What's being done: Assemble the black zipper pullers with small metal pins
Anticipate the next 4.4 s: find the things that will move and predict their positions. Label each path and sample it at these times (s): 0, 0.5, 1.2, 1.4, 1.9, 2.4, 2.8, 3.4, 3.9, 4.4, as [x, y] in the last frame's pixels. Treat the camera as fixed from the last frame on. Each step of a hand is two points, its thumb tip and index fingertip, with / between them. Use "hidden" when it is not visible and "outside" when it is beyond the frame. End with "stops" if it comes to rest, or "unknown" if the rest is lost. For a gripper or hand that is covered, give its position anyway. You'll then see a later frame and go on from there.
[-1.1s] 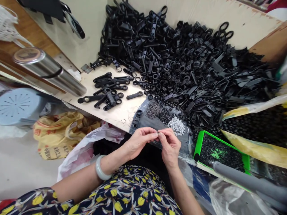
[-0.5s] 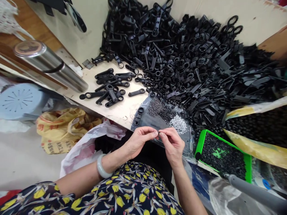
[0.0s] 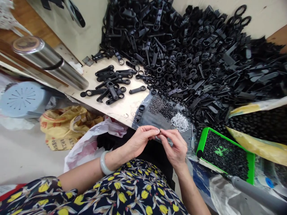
black plastic zipper puller: [140, 113] [140, 113] [140, 113] [140, 112] [143, 128] [152, 135] stops
small metal pin with black tip: [160, 131] [160, 131] [163, 131] [160, 131] [156, 133] [155, 137] [154, 136] hidden hidden hidden
left hand: [161, 133]/[161, 133] [160, 132]/[160, 133] [150, 127]/[151, 128] [142, 117]/[138, 107] [149, 130]/[149, 123] [158, 139]/[155, 135] [156, 143]/[157, 135] [154, 144]/[157, 135] [153, 144]/[156, 137] [153, 144]/[155, 136]
right hand: [162, 136]/[160, 131] [162, 135]/[160, 131] [164, 134]/[164, 131] [161, 133]/[160, 130] [158, 135]/[156, 132] [157, 139]/[156, 137] [156, 138]/[154, 136] [156, 140]/[154, 137] [157, 137]/[156, 140] [157, 138]/[157, 142]

